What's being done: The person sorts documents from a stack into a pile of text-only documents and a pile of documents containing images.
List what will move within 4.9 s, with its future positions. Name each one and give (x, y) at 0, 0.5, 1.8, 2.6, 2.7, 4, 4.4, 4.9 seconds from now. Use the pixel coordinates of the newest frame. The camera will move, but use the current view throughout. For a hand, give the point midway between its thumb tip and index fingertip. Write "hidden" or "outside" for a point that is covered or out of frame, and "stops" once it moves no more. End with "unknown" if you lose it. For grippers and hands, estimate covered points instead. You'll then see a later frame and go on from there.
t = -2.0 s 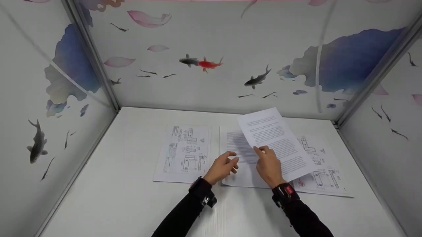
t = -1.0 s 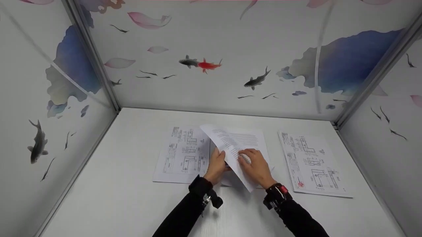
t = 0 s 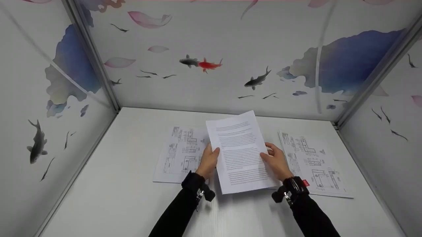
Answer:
printed text sheet: (240, 153) (246, 150) (248, 155) (246, 159) stops
left hand: (222, 144) (232, 161) (225, 163) (226, 165) (226, 165) (233, 164) (235, 165) (237, 164)
right hand: (264, 148) (269, 149) (268, 156) (271, 156) (273, 156) (304, 161) (292, 163) (295, 161)

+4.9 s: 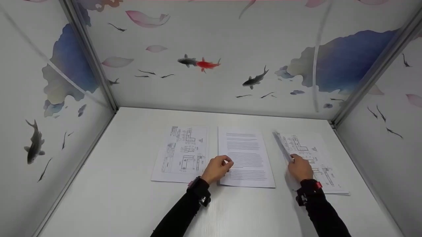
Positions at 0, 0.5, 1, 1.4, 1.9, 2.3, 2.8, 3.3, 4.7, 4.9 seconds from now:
technical drawing sheet with red stamp: (310, 161) (301, 157) (268, 143) (241, 139) (217, 146) (223, 147) (224, 150) (226, 144) (200, 141) (194, 144)
left hand: (236, 163) (239, 163) (239, 157) (236, 148) (223, 142) (219, 140) (216, 145) (216, 146) (181, 152) (174, 154)
right hand: (293, 160) (285, 158) (255, 156) (236, 158) (238, 150) (247, 148) (247, 147) (248, 145) (223, 163) (219, 165)

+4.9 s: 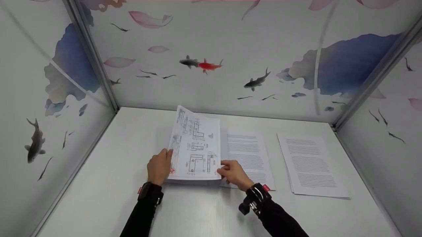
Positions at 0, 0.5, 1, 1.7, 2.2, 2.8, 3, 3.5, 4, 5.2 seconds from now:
technical drawing sheet with red stamp: (194, 145) (184, 151) (184, 153) stops
printed text sheet: (311, 165) (311, 165) (311, 165) (311, 165) (311, 165) (311, 165) (311, 165) (311, 165) (313, 165) (290, 148)
left hand: (174, 155) (165, 156) (165, 157) (163, 160) (164, 162) (175, 160) (183, 161) (197, 162) (201, 163) (222, 161)
right hand: (220, 167) (211, 168) (210, 171) (208, 177) (209, 176) (242, 163) (260, 159) (293, 167) (298, 168) (276, 155)

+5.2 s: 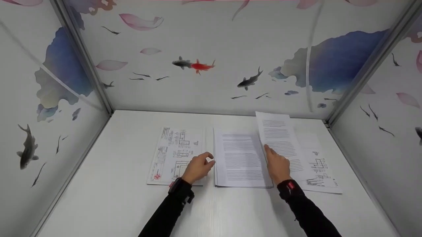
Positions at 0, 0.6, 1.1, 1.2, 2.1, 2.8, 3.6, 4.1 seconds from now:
printed text sheet: (282, 145) (241, 142) (235, 142) (235, 138) (229, 145) (242, 150) (241, 156) (240, 157)
left hand: (217, 160) (230, 152) (224, 150) (222, 150) (211, 144) (223, 163) (221, 167) (220, 169)
right hand: (270, 152) (234, 155) (226, 158) (225, 159) (256, 149) (266, 155) (266, 160) (264, 163)

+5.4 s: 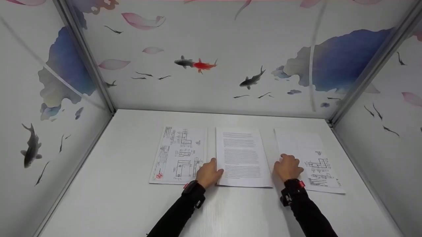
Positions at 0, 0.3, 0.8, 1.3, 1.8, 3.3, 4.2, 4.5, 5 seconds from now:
sheet with small technical drawing: (308, 160) (308, 160) (308, 160) (308, 160) (310, 159) (282, 140) (228, 139) (217, 140) (222, 147)
left hand: (223, 167) (225, 165) (226, 164) (227, 164) (229, 165) (234, 164) (220, 141) (212, 138) (210, 136)
right hand: (282, 159) (288, 165) (289, 163) (296, 162) (294, 162) (272, 150) (225, 161) (222, 160) (241, 149)

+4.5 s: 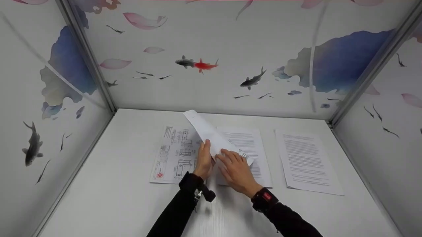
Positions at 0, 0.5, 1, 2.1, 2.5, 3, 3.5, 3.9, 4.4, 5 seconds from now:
sheet with small technical drawing: (218, 140) (222, 147) (228, 152) (201, 146) (185, 147) (182, 156) stops
left hand: (213, 137) (210, 136) (212, 141) (181, 149) (164, 149) (161, 153) (160, 152) (163, 156) (164, 158) (171, 156)
right hand: (222, 160) (241, 149) (250, 144) (225, 155) (212, 166) (208, 169) (205, 174) (205, 174) (206, 173) (222, 165)

